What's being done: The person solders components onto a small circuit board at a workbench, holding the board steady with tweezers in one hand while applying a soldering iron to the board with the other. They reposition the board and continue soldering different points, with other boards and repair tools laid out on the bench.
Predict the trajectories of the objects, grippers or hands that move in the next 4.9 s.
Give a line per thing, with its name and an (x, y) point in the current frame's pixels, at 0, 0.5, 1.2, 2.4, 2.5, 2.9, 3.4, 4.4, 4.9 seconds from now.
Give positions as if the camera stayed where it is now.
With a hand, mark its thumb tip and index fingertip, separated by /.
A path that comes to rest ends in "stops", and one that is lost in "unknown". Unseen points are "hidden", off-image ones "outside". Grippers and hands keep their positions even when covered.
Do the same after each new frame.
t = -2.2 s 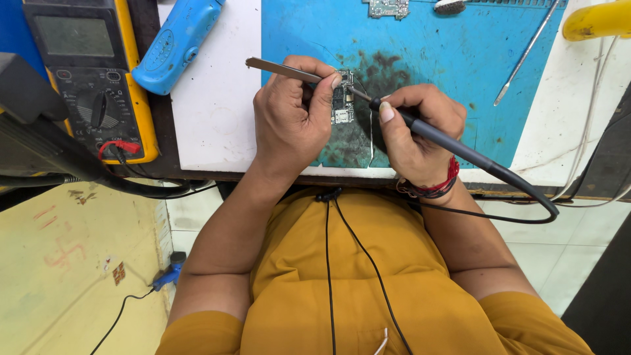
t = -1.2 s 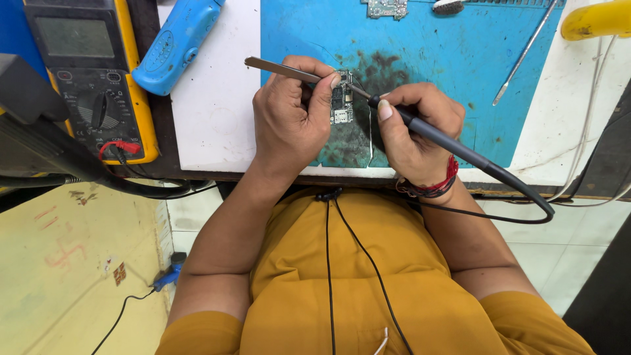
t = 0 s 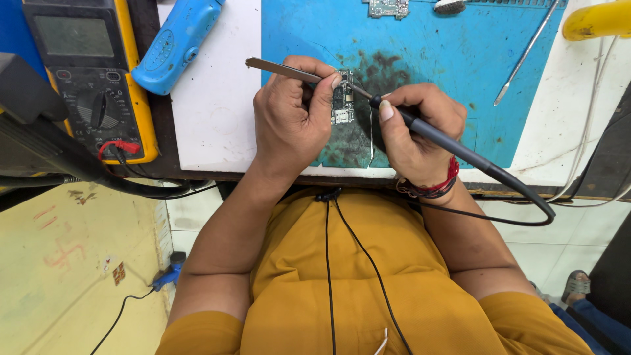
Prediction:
grey soldering iron: (435, 135) (434, 136) (434, 135) (436, 133) (426, 132) (370, 107) (372, 132) (448, 124) (444, 125)
metal tweezers: (292, 73) (292, 72) (292, 72) (292, 72) (292, 72) (261, 74) (256, 83) (279, 63) (282, 65)
small dark green circuit board: (339, 97) (339, 97) (339, 96) (340, 98) (339, 98) (340, 99) (345, 110) (355, 87) (355, 90)
left hand: (337, 73)/(331, 76) (337, 74)/(331, 76) (336, 73)/(330, 75) (336, 72)/(328, 75) (335, 72)/(327, 74) (320, 70)/(311, 70) (312, 80)/(304, 78) (331, 62)/(321, 61) (332, 64)/(322, 62)
right hand: (386, 101)/(391, 102) (385, 101)/(390, 102) (384, 101)/(389, 101) (392, 97)/(393, 89) (389, 94)/(391, 78) (330, 114)/(369, 61) (351, 125)/(365, 85) (397, 93)/(398, 92) (391, 95)/(395, 94)

